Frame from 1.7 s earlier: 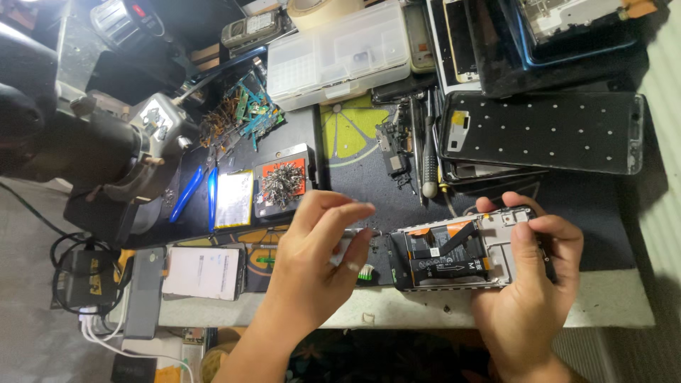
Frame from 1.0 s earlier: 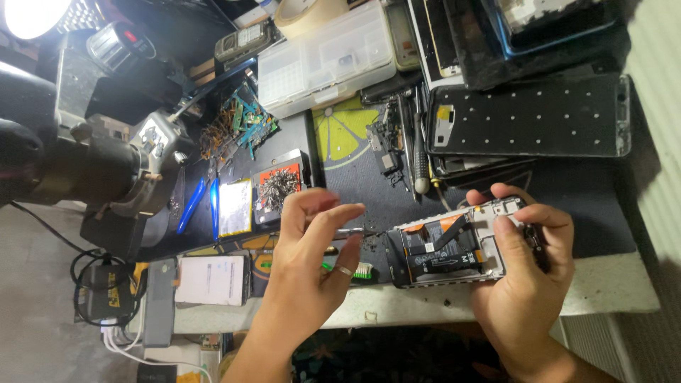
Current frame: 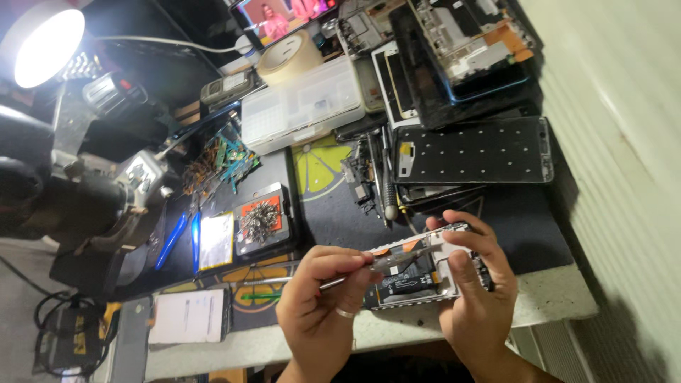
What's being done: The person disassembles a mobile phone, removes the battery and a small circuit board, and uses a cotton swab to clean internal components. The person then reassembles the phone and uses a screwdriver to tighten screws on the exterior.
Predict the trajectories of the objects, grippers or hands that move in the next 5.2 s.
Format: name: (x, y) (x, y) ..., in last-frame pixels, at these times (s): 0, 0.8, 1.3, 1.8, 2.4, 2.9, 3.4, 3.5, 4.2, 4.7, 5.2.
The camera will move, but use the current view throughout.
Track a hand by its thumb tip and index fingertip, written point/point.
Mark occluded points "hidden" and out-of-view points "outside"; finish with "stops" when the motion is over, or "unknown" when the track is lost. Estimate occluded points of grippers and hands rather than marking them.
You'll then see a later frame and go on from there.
metal precision knife: (368, 269) (377, 275) (377, 276) (305, 296) (307, 299) (300, 291) (306, 287) (311, 291) (312, 291) (305, 286) (296, 291)
left hand: (363, 273)/(358, 263) (388, 269)/(377, 263) (385, 272)/(373, 264) (307, 297)/(302, 285) (313, 303)/(307, 287) (321, 274)/(313, 265) (341, 289)/(319, 264) (344, 289)/(324, 264) (331, 289)/(327, 263) (322, 286)/(315, 259) (309, 283)/(301, 270)
right hand: (455, 251)/(446, 241) (448, 254)/(438, 246) (463, 250)/(440, 238) (473, 242)/(468, 232) (471, 240)/(465, 238) (472, 243)/(464, 242) (477, 244)/(466, 243) (477, 244)/(466, 242) (469, 246)/(467, 241) (469, 249)/(466, 242) (466, 252)/(468, 243)

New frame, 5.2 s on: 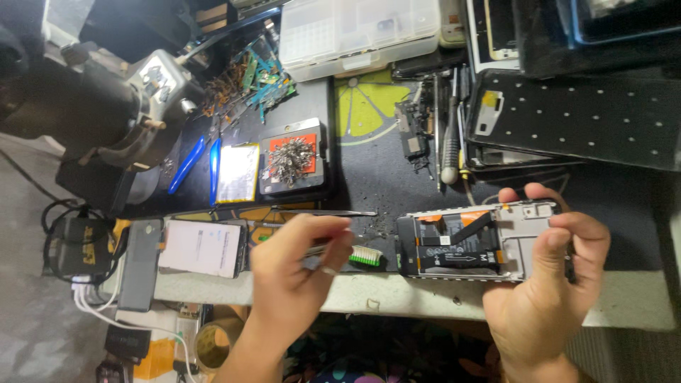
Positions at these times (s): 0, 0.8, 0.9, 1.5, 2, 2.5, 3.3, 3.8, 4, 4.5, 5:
metal precision knife: (332, 245) (370, 264) (372, 267) (365, 272) (366, 275) (365, 278) (363, 264) (363, 263) (370, 263) (382, 253) (374, 254)
left hand: (347, 238)/(341, 223) (365, 295)/(375, 278) (370, 298)/(378, 282) (362, 288)/(363, 281) (362, 286)/(364, 279) (363, 291)/(365, 288) (378, 256)/(384, 246) (388, 257)/(373, 254) (370, 281)/(400, 259) (403, 257)/(410, 220) (392, 265)/(395, 228)
right hand: (554, 236)/(550, 224) (564, 241)/(542, 231) (568, 243)/(543, 234) (568, 245)/(540, 235) (568, 245)/(541, 237) (569, 242)/(540, 237) (567, 235)/(540, 231) (568, 243)/(542, 233) (570, 241)/(543, 233) (578, 240)/(541, 231) (582, 238)/(546, 229)

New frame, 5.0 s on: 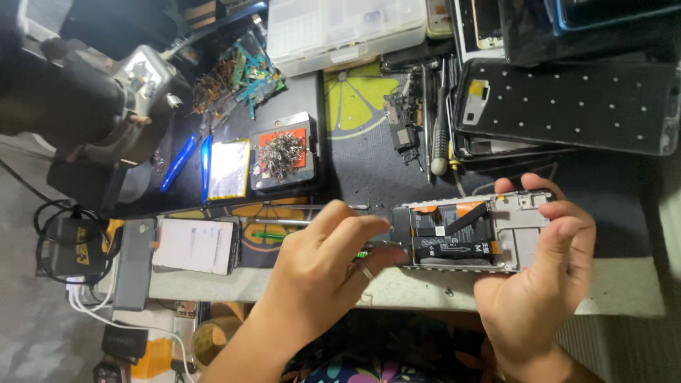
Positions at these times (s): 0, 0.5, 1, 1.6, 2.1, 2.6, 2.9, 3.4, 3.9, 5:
metal precision knife: (367, 245) (369, 247) (371, 249) (368, 253) (363, 251) (388, 270) (393, 274) (349, 262) (345, 265) hidden
left hand: (386, 255)/(388, 218) (381, 256)/(386, 240) (375, 252)/(390, 233) (365, 274)/(367, 251) (361, 256)/(357, 249) (390, 309)/(393, 288) (398, 301)/(399, 289) (350, 272)/(342, 263) (342, 275)/(340, 268) (344, 274)/(377, 259)
right hand: (574, 223)/(539, 216) (570, 225)/(538, 218) (571, 240)/(536, 217) (566, 244)/(537, 216) (565, 243)/(529, 221) (562, 239)/(530, 217) (564, 238)/(530, 217) (569, 242)/(533, 223) (569, 238)/(531, 227) (588, 237)/(542, 227)

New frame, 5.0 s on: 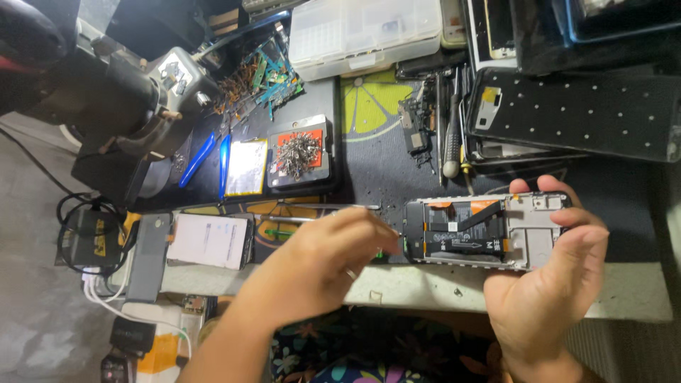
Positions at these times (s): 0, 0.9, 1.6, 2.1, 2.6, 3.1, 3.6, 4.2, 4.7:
metal precision knife: hidden (365, 243) (352, 238) (350, 245) (452, 247) (442, 238) (447, 248) (367, 283) (375, 272)
left hand: (357, 266)/(390, 251) (373, 248)/(391, 228) (364, 256)/(366, 233) (360, 248)/(356, 234) (445, 258)/(438, 246) (442, 245)/(433, 234) (448, 258)/(437, 245) (362, 293)/(369, 283) (369, 290)/(377, 275)
right hand: (594, 234)/(550, 226) (591, 238)/(548, 225) (585, 235)/(548, 226) (581, 236)/(543, 228) (570, 243)/(544, 215) (555, 225)/(532, 218) (576, 236)/(539, 223) (533, 219)/(554, 222) (535, 219)/(553, 218)

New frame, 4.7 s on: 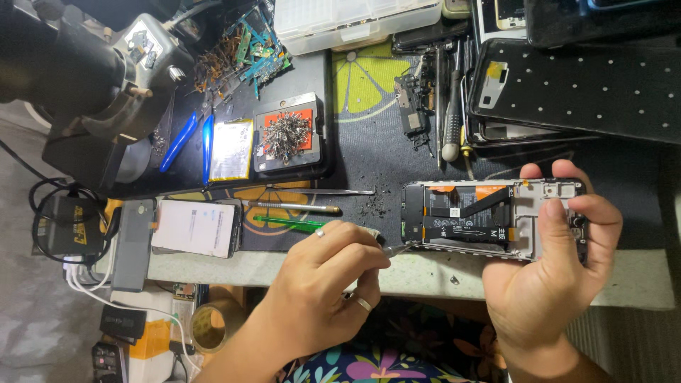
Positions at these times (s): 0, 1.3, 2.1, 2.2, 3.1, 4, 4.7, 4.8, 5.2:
metal precision knife: (378, 257) (385, 253) (383, 246) (386, 254) (441, 231) (481, 230) (359, 254) (360, 253) (365, 252)
left hand: (370, 276)/(381, 261) (421, 255)/(421, 227) (373, 275)/(419, 245) (401, 257)/(409, 235) (437, 237)/(428, 220) (485, 243)/(474, 226) (352, 268)/(359, 253) (352, 267)/(361, 252) (351, 270)/(368, 256)
right hand: (554, 201)/(576, 200) (560, 198)/(575, 203) (552, 201)/(578, 202) (552, 201)/(578, 201) (570, 222)/(559, 192) (571, 235)/(543, 207) (569, 203)/(561, 199) stops

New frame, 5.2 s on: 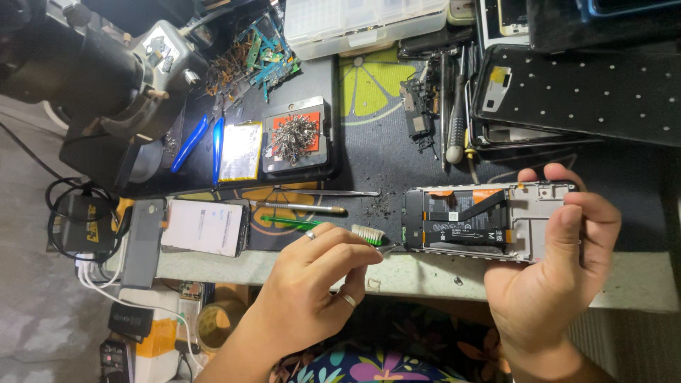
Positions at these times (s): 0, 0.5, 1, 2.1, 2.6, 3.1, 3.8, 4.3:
metal precision knife: (370, 253) (373, 244) (384, 254) (382, 256) (378, 255) (355, 245) (450, 221) (480, 227)
left hand: (357, 271)/(373, 257) (376, 234)/(385, 223) (381, 266)/(394, 244) (373, 273)/(409, 245) (368, 273)/(396, 245) (363, 247)/(363, 235) (452, 230)/(444, 217) (482, 239)/(480, 230)
right hand: (572, 209)/(564, 205) (568, 206)/(563, 200) (578, 209)/(570, 201) (581, 207)/(577, 192) (579, 207)/(576, 193) (570, 203)/(569, 196) (553, 206)/(543, 194) (548, 208)/(541, 197)

